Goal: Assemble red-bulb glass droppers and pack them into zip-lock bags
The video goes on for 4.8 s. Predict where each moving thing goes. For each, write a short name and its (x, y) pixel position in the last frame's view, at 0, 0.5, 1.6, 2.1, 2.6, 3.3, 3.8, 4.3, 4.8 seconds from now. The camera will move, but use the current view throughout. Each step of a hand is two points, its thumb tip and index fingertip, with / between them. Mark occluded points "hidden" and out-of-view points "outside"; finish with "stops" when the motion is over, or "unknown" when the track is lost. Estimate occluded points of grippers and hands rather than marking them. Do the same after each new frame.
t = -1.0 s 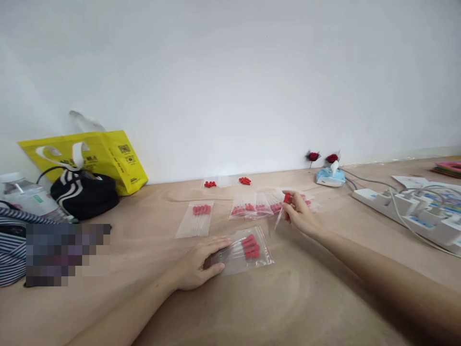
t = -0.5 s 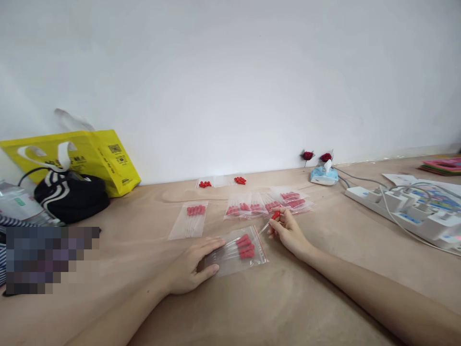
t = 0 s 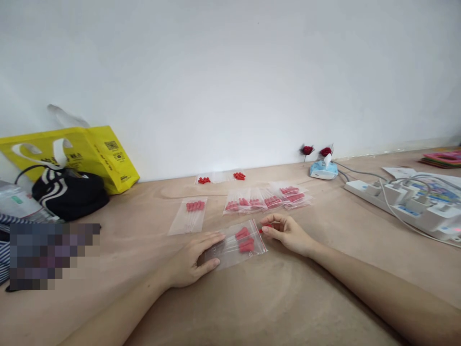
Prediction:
clear zip-lock bag of red-bulb droppers: (234, 245) (234, 246) (231, 248) (228, 232) (222, 227) (221, 227) stops
red-bulb glass dropper: (251, 236) (238, 238) hidden hidden hidden hidden hidden hidden hidden
right hand: (263, 230)/(261, 227) (252, 233)/(257, 236) (254, 246)/(257, 238) (250, 247)/(242, 233) (236, 240)/(232, 237) (243, 233)/(246, 234) (244, 231)/(246, 233) (242, 232)/(242, 232) (232, 235)/(232, 233)

